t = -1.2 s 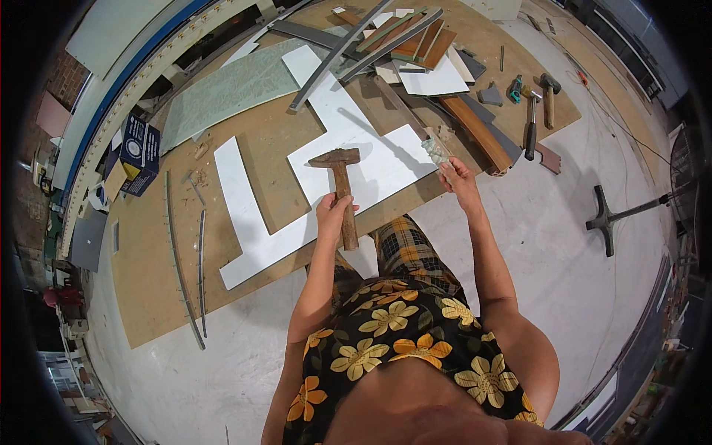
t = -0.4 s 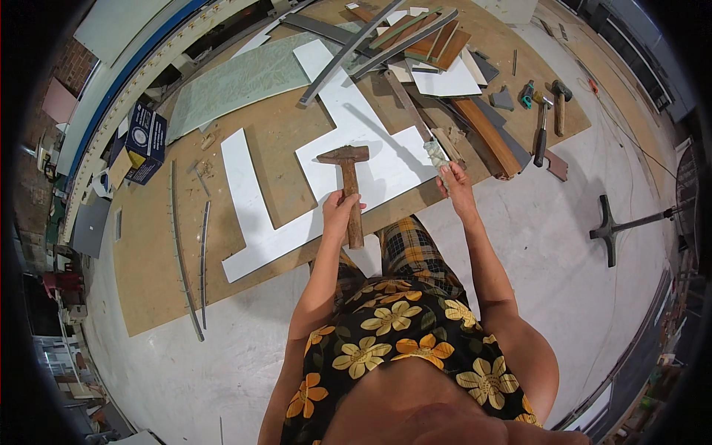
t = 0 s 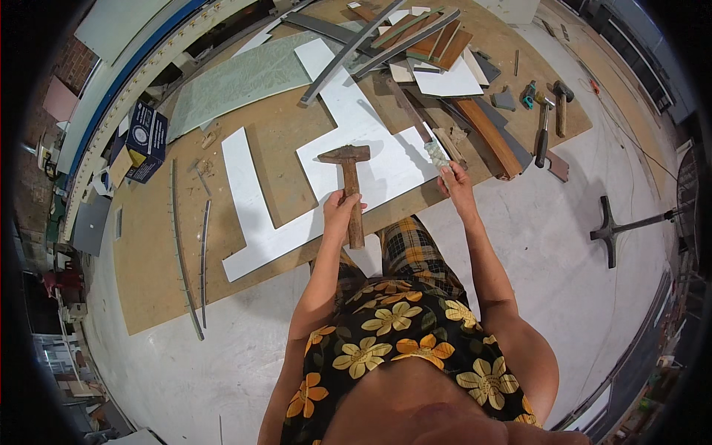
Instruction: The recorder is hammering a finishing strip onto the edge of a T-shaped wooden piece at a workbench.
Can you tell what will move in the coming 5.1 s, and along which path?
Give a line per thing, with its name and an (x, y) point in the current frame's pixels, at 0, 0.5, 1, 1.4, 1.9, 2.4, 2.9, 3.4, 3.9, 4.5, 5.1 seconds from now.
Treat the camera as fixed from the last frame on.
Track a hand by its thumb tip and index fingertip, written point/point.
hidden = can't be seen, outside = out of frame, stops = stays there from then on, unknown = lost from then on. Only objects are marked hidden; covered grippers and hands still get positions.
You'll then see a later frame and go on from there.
rusty hammer with wooden handle: (350, 182) (350, 183) (351, 183) (351, 183) (347, 183) (342, 179) (290, 157) (265, 157) stops
long blade with cloth-wrapped handle: (423, 128) (416, 139) (414, 142) (414, 142) (413, 142) (413, 144) (416, 145) (415, 142) (415, 135) stops
long straight gray strip: (346, 49) (346, 49) (346, 49) (346, 49) (346, 49) (346, 49) (346, 49) (346, 49) (346, 49) (346, 49) (360, 39)
left hand: (356, 194)/(355, 194) (356, 195)/(355, 194) (356, 195)/(355, 193) (357, 195)/(356, 193) (352, 196)/(350, 194) (352, 195)/(344, 192) (299, 163)/(300, 170) (270, 163)/(263, 165) (277, 146)/(265, 139) (353, 102)/(345, 89) (323, 102)/(308, 91)
right hand: (442, 168)/(437, 166) (440, 174)/(442, 160) (438, 177)/(440, 162) (438, 178)/(442, 160) (435, 176)/(439, 161) (437, 175)/(440, 162) (438, 177)/(442, 162) (439, 174)/(443, 161) (439, 163)/(443, 148) stops

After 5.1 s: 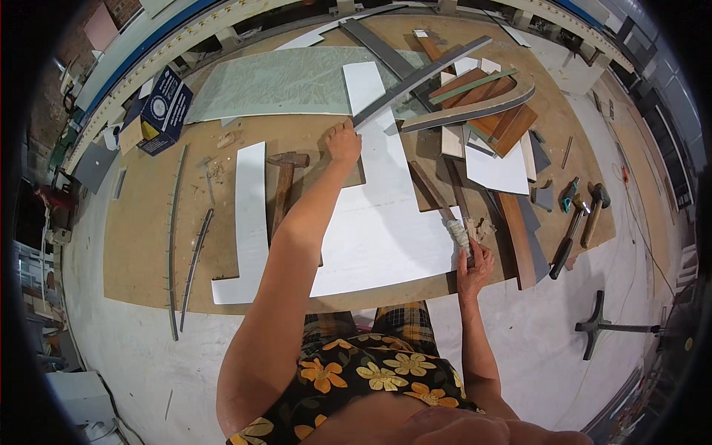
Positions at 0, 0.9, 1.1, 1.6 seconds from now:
long straight gray strip: (418, 78) (406, 90) (400, 96) (382, 121)
left hand: (359, 138)/(347, 121) (372, 147)/(359, 146) (367, 156)/(356, 156) (352, 184)/(342, 188)

